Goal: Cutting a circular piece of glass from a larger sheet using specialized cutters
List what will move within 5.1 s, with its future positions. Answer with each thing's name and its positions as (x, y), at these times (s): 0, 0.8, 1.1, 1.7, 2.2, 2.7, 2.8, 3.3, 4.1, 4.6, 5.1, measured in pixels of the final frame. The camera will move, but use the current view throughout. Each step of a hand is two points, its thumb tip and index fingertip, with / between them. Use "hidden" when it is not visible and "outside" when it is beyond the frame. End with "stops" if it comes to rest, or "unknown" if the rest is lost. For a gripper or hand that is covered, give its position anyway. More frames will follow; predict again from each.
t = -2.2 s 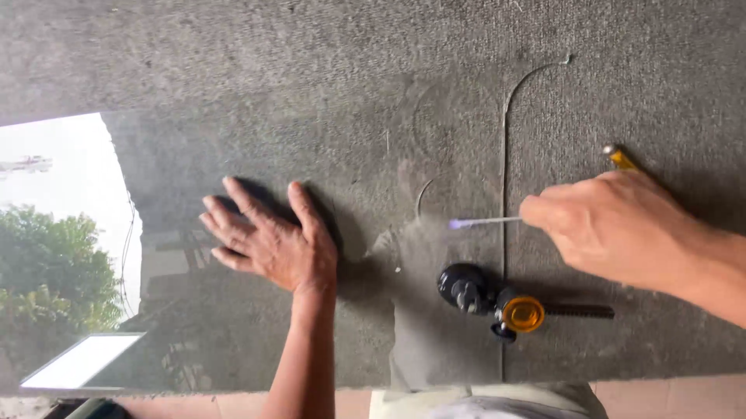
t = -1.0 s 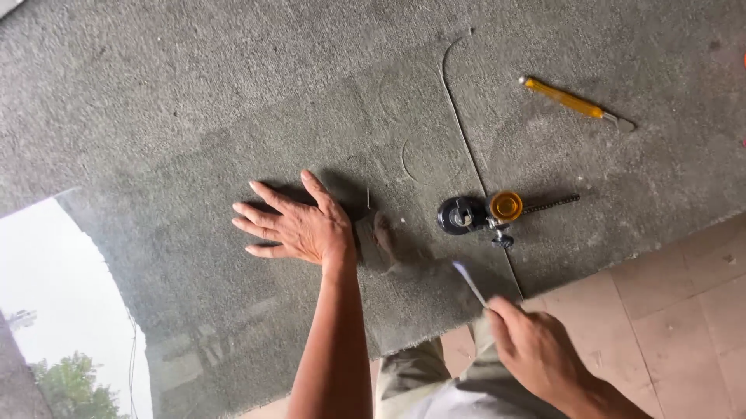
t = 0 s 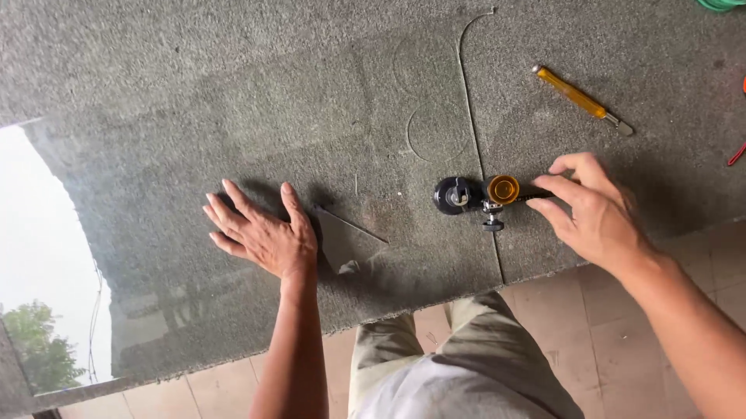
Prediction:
black circle glass cutter with orange knob: (495, 194) (443, 210) (402, 204) (431, 202) (488, 169) (480, 222) (471, 227) (431, 198) (412, 180) (434, 181) (437, 180)
left hand: (287, 187)/(224, 185) (295, 183)/(226, 181) (295, 182)/(224, 184) (294, 183)/(222, 184) (295, 184)/(224, 183) (294, 182)/(225, 180) (294, 182)/(224, 180) (300, 180)/(227, 177) (302, 182)/(228, 179) (292, 182)/(221, 181) (312, 201)/(259, 191)
right hand: (535, 203)/(538, 184) (393, 254)/(404, 260) (380, 215)/(396, 213) (385, 203)/(384, 176) (500, 146)/(524, 92) (486, 246)/(510, 267) (465, 251)/(481, 284) (411, 194)/(382, 243) (395, 181)/(406, 183) (408, 171)/(425, 134) (466, 170)/(466, 157)

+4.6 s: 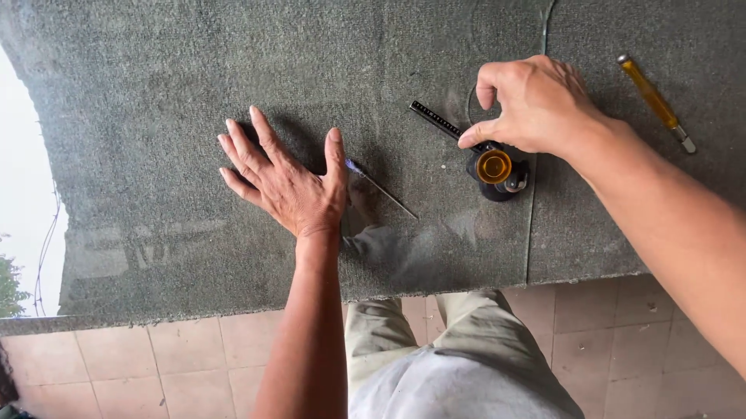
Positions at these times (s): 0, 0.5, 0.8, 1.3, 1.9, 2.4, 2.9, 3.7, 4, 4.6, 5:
black circle glass cutter with orange knob: (490, 163) (498, 162) (496, 164) (448, 164) (292, 129) (304, 134) (403, 162) (591, 233) (573, 246) (545, 255) (554, 255)
yellow-handled glass cutter: (657, 104) (657, 104) (657, 104) (658, 107) (536, 200) (562, 185) (653, 123) (648, 134) stops
left hand: (336, 131)/(251, 113) (366, 156)/(305, 132) (481, 126)/(461, 138) (427, 138)/(434, 137) (269, 135)/(273, 138) (266, 129)/(278, 131) (380, 124)/(387, 133) (645, 185)/(624, 177) (532, 280)/(544, 223) (536, 276)/(508, 241) (547, 277)/(509, 240)
right hand: (462, 146)/(491, 108) (535, 157)/(538, 142) (518, 190)/(520, 169) (652, 123)/(689, 110) (563, 207)/(574, 198) (599, 189)/(607, 185) (651, 155)/(659, 141) (585, 191)/(577, 194) (594, 223)/(579, 231) (566, 225)/(559, 232) (594, 219)/(582, 229)

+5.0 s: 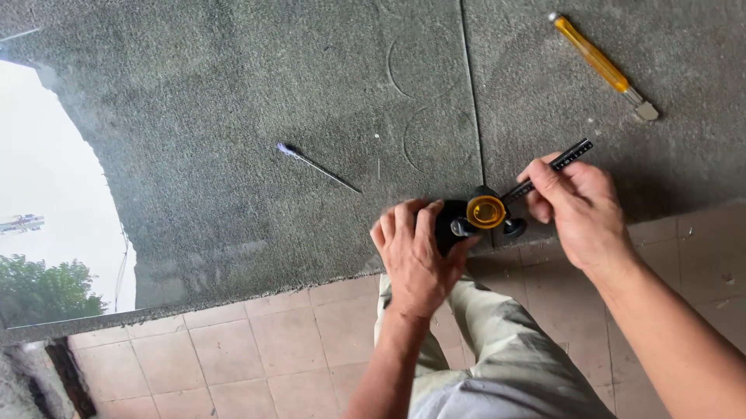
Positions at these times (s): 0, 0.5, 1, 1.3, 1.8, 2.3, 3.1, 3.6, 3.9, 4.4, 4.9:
black circle glass cutter with orange knob: (487, 212) (468, 185) (466, 187) (477, 193) (500, 228) (481, 253) (454, 188) (494, 222) (492, 226) (467, 214) (450, 219)
left hand: (477, 236)/(439, 204) (446, 226)/(424, 198) (450, 228)/(424, 202) (450, 223)/(426, 200) (477, 219)/(434, 198) (408, 246)/(412, 229) (446, 220)/(427, 196) (446, 232)/(428, 194) (460, 234)/(432, 193) (464, 229)/(433, 195) (460, 240)/(431, 197)
right hand: (530, 167)/(522, 181) (470, 112)/(478, 116) (455, 120)/(472, 131) (498, 130)/(505, 134) (559, 220)/(563, 215) (553, 241)/(555, 237) (449, 111)/(442, 97) (569, 201)/(568, 206) (565, 223)/(564, 228) (467, 229)/(472, 197) (434, 222)/(453, 211)

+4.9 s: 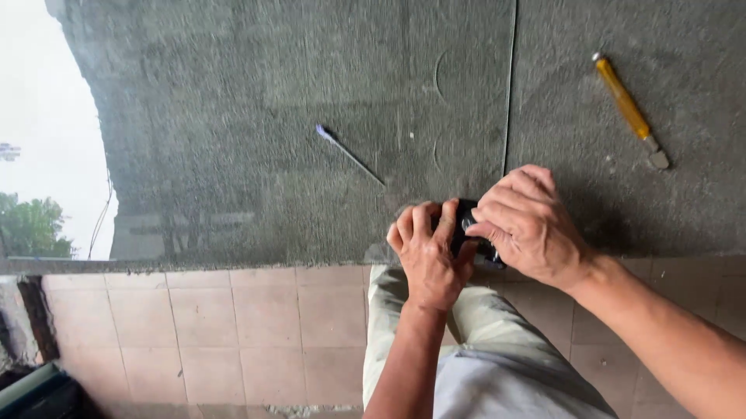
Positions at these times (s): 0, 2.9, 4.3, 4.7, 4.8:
thin metal swab with purple tip: (351, 156) outside hidden outside (689, 203)
black circle glass cutter with orange knob: (473, 227) hidden (535, 194) stops
right hand: (462, 228)/(479, 220) outside unknown

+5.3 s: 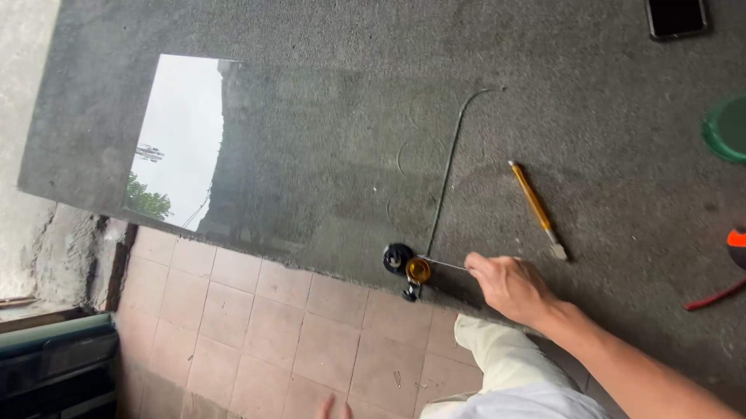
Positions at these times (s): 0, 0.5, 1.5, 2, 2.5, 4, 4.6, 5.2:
thin metal swab with purple tip: (445, 264) (455, 261) (455, 289) (411, 278) (368, 267) (340, 211) (342, 181) (342, 181)
black circle glass cutter with orange knob: (415, 270) (415, 270) (415, 270) (415, 270) (415, 270) (415, 270) (414, 281) (425, 302)
left hand: (334, 389)/(320, 382) (295, 194)/(272, 181) unknown
right hand: (478, 265)/(475, 275) (488, 263)/(485, 267) (500, 321)/(492, 308) unknown

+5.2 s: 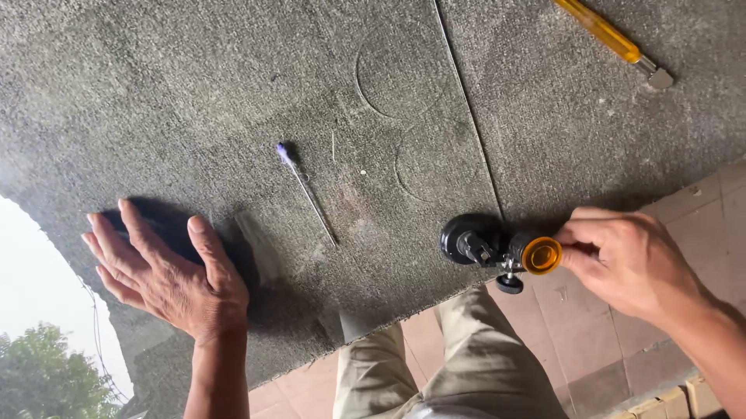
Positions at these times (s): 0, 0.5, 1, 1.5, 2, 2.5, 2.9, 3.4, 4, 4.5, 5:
black circle glass cutter with orange knob: (529, 253) (473, 280) (444, 303) (436, 316) (447, 269) (500, 194) (525, 206) (526, 226) (512, 241) (500, 252) (489, 252)
left hand: (198, 221)/(122, 203) (198, 222)/(114, 205) (185, 223)/(110, 207) (181, 228)/(110, 211) (179, 231)/(110, 210) (181, 230)/(110, 210) (187, 225)/(108, 206) (188, 224)/(107, 207) (198, 222)/(113, 210) (200, 225)/(109, 213) (208, 229)/(99, 221)
right hand: (553, 254)/(554, 255) (465, 322)/(489, 341) (448, 249)/(424, 277) (398, 270)/(397, 290) (400, 249)/(383, 221) (490, 175)/(544, 101) (537, 202)/(594, 150) (536, 239)/(594, 199) (530, 261)/(579, 234) (513, 278)/(561, 248) (504, 283)/(551, 247)

